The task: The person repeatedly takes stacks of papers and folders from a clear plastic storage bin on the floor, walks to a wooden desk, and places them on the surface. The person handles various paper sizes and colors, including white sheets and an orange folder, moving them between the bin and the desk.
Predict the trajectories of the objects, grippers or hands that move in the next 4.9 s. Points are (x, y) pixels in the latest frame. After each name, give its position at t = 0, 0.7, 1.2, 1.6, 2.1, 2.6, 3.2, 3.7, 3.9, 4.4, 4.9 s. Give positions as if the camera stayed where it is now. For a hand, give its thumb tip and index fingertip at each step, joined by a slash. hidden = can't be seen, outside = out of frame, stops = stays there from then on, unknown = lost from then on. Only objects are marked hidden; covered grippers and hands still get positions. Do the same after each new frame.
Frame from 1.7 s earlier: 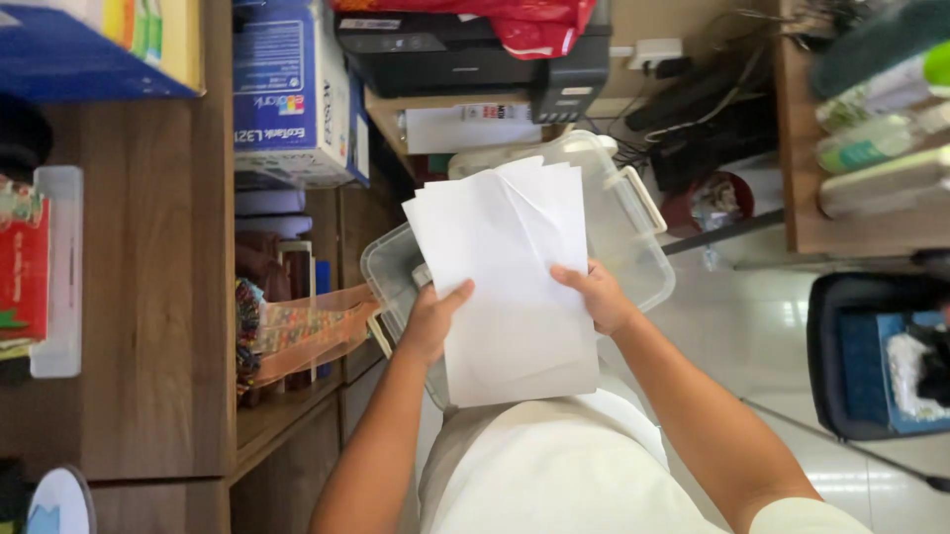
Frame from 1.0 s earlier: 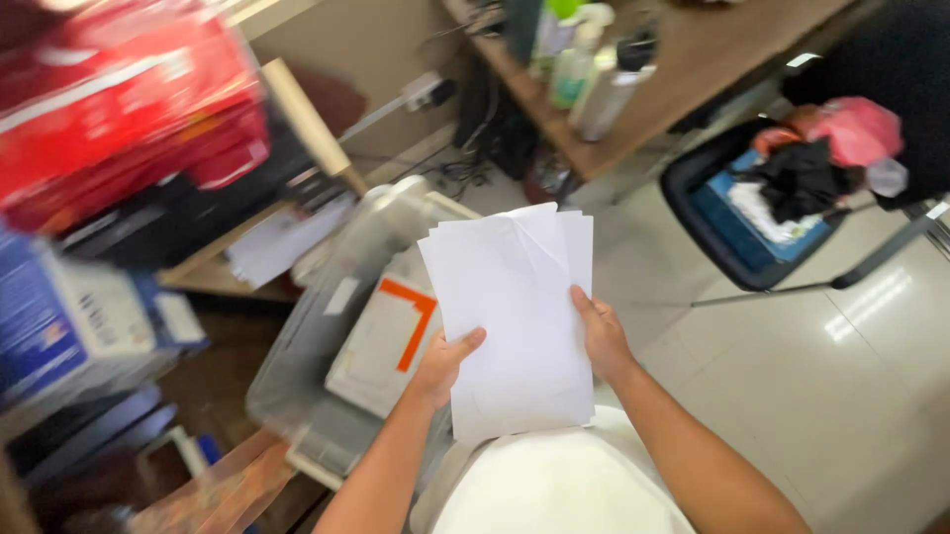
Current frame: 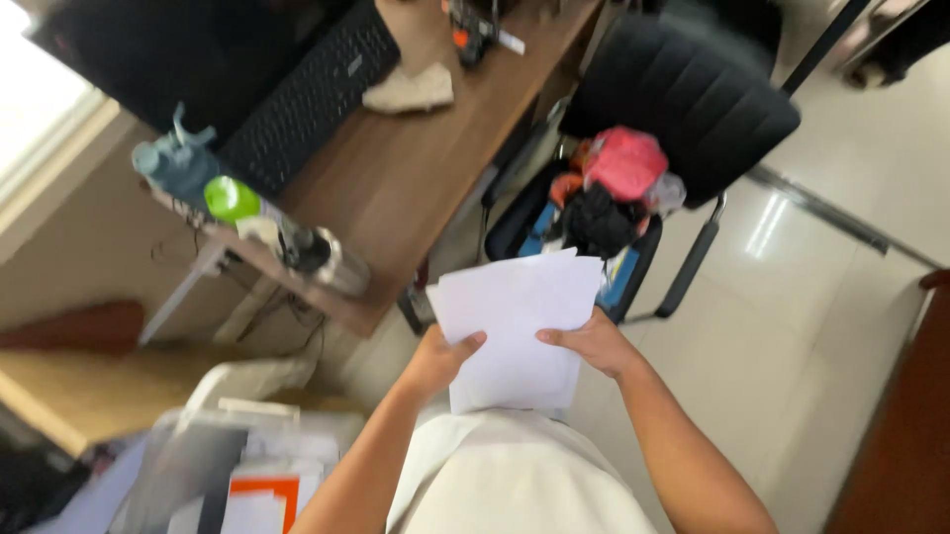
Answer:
stack of blank white sheets: (515, 326) (422, 121) (383, 88) (389, 111) (405, 105) (420, 110) (386, 110) (368, 124) (391, 225) outside outside
left hand: (482, 337)/(484, 328) (386, 145)/(395, 130) (362, 110)/(363, 111) (370, 144)/(369, 145) (386, 153)/(383, 149) (396, 156)/(394, 152) (383, 150)/(383, 153) (387, 216)/(383, 208) (418, 338)/(412, 322) outside outside
right hand: (541, 336)/(540, 306) (442, 136)/(434, 124) (401, 94)/(389, 90) (405, 121)/(393, 111) (414, 121)/(405, 110) (429, 130)/(420, 120) (418, 105)/(413, 112) (421, 122)/(402, 121) (434, 179)/(391, 195) outside outside

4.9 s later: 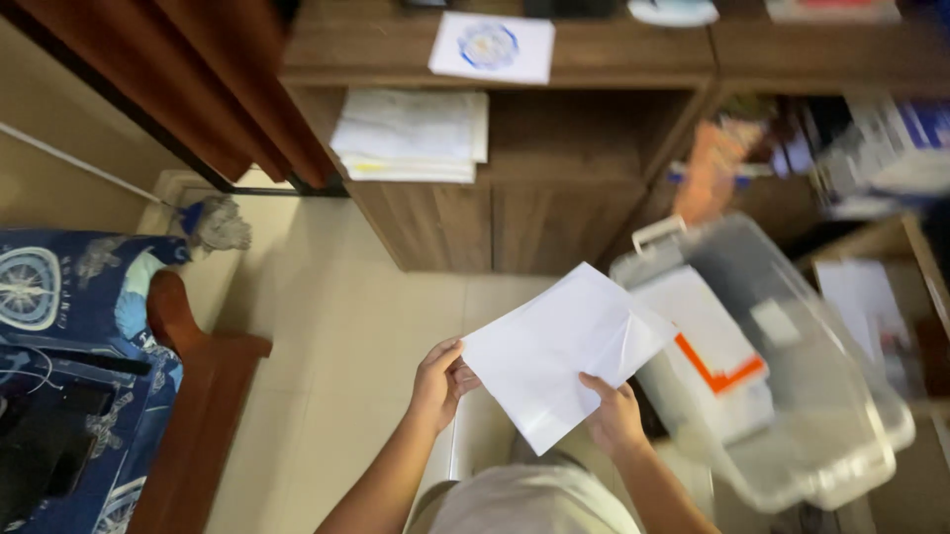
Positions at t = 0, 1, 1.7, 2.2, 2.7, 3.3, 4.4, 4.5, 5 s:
stack of blank white sheets: (564, 353) (437, 187) (438, 153) (427, 148) (427, 159) (426, 129) stops
left hand: (457, 343)/(466, 341) (352, 200)/(356, 193) (358, 148)/(371, 163) (367, 122)/(378, 138) (362, 147)/(370, 155) (363, 201)/(368, 209) (593, 335)/(592, 343) (608, 342)/(608, 350) (675, 324)/(671, 329)
right hand: (584, 376)/(581, 357) (405, 197)/(414, 192) (402, 139)/(410, 137) (401, 123)/(397, 129) (408, 144)/(404, 162) (412, 194)/(406, 217) (639, 421)/(629, 416) (662, 427)/(652, 426) (709, 406)/(700, 400)

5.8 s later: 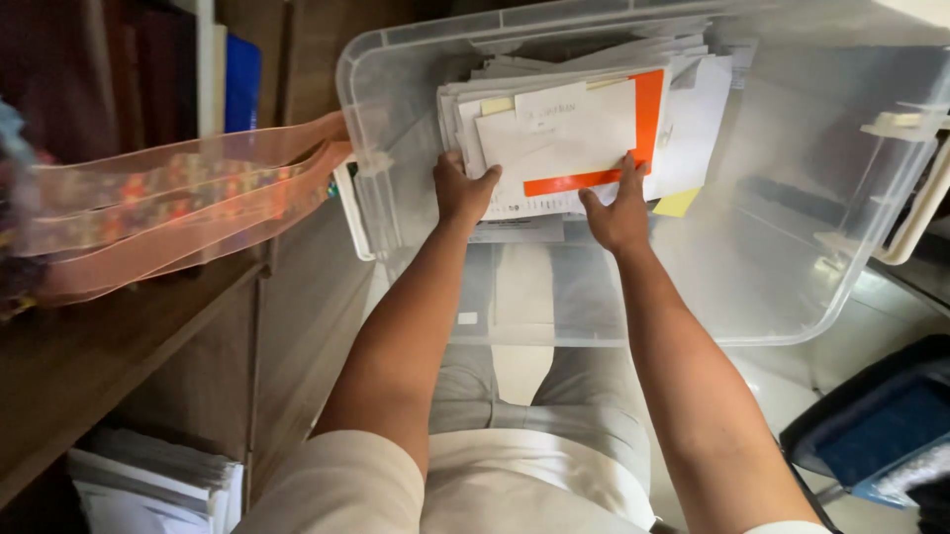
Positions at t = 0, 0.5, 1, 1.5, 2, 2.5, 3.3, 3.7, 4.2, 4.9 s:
bundle of white and cream envelopes: (555, 136) (559, 138) (575, 159) (566, 176) (579, 180) (619, 341) (472, 503) outside outside outside
orange writing pad: (623, 160) (620, 155) (621, 188) (615, 213) (598, 115) stops
stack of handwritten white sheets: (542, 202) (537, 215) (537, 240) (528, 260) (503, 178) (517, 173) (541, 165) stops
left hand: (497, 168)/(461, 155) (511, 174)/(505, 160) (508, 178)/(501, 163) (503, 194)/(498, 174) (467, 178)/(442, 158) (602, 382)/(643, 314) outside outside outside outside
right hand: (583, 193)/(633, 156) (584, 198)/(634, 151) (635, 199)/(672, 159) (656, 171)/(650, 175) (665, 194)/(667, 179) (685, 479)/(666, 394) outside/(525, 517) outside outside outside

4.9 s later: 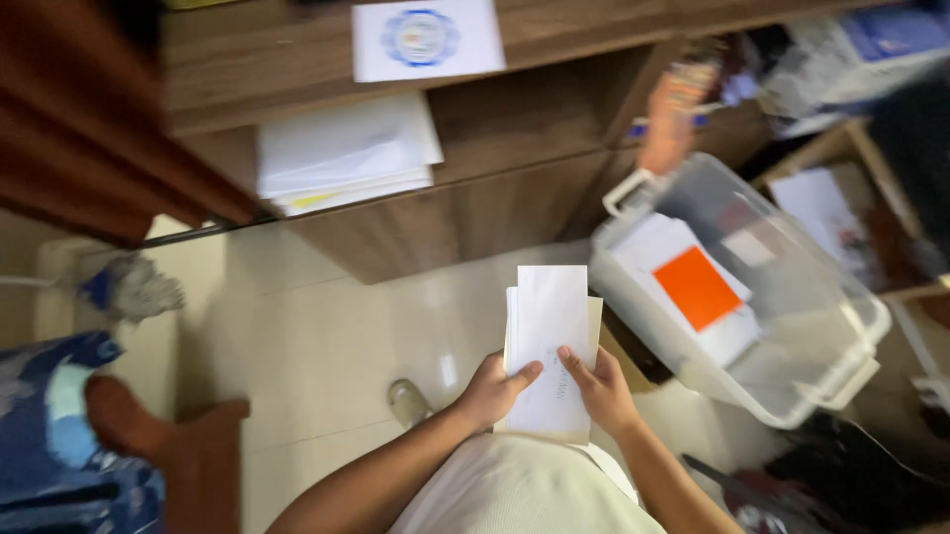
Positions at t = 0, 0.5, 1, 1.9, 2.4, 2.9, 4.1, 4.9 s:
bundle of white and cream envelopes: (549, 352) (330, 236) outside outside (277, 165) (331, 217) (329, 163) (347, 151)
left hand: (538, 365)/(545, 353) (334, 269)/(342, 259) (230, 26)/(239, 16) (249, 29)/(256, 26) (249, 199)/(267, 180) (298, 243)/(313, 247) (301, 221)/(310, 224) (459, 311)/(461, 314)
right hand: (566, 351)/(556, 349) (346, 264)/(347, 257) (241, 18)/(240, 6) (260, 24)/(268, 21) (297, 200)/(303, 186) (348, 242)/(349, 258) (304, 190)/(311, 213) (511, 336)/(501, 335)

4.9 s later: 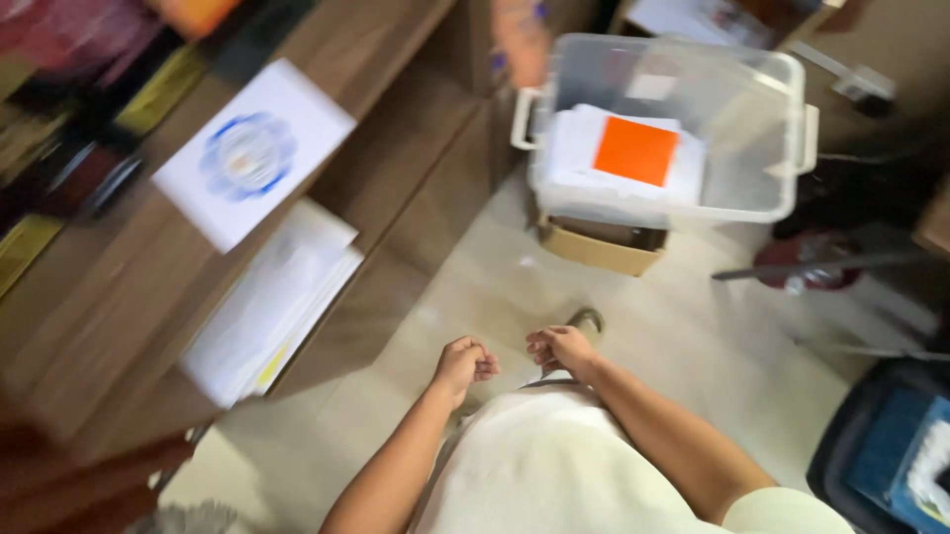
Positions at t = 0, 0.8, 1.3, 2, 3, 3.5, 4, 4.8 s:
orange writing pad: (635, 151) (635, 151) (635, 151) (634, 154) (668, 136) (711, 113) (802, 160) outside
stack of handwritten white sheets: (616, 156) (616, 156) (616, 156) (619, 153) (656, 123) (709, 88) (801, 135) outside
left hand: (480, 352)/(484, 353) (599, 215)/(606, 216) (589, 140)/(591, 145) (620, 170)/(608, 181) (644, 119)/(638, 113) (662, 67)/(684, 88) (809, 80)/(807, 95) outside
right hand: (539, 335)/(529, 340) (689, 248)/(676, 249) (679, 166)/(681, 169) (646, 128)/(658, 107) (691, 117)/(689, 117) (774, 65)/(768, 59) (847, 159)/(864, 162) outside

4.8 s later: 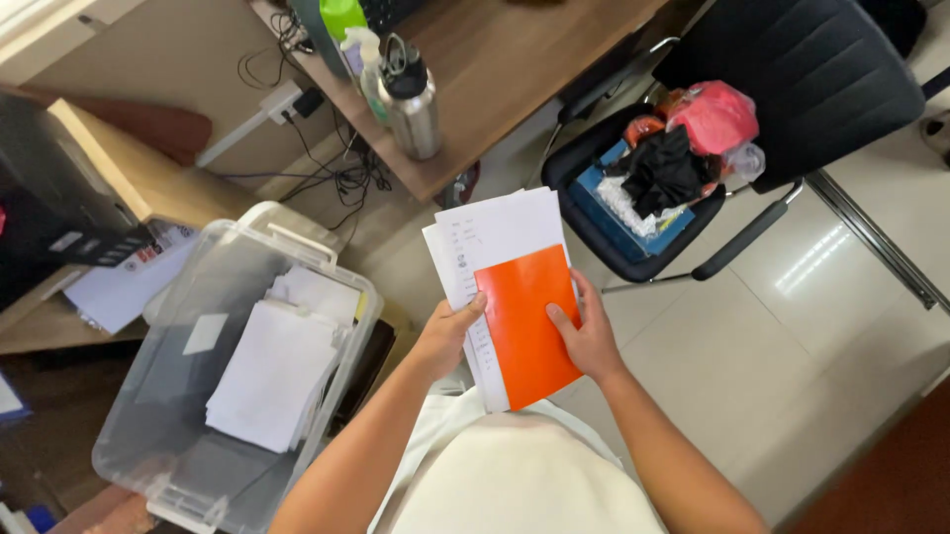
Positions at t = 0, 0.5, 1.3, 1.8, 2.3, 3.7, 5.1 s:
orange writing pad: (531, 326) (538, 229) outside outside (554, 5) stops
stack of handwritten white sheets: (505, 289) (489, 191) (501, 101) (497, 77) (507, 65) (551, 1) (473, 15)
left hand: (481, 297)/(496, 293) (474, 182)/(493, 191) (490, 70)/(492, 83) (480, 47)/(482, 60) (486, 36)/(493, 52) outside outside/(461, 3)
right hand: (551, 309)/(571, 272) (551, 201)/(554, 200) outside outside outside/(530, 5) outside outside

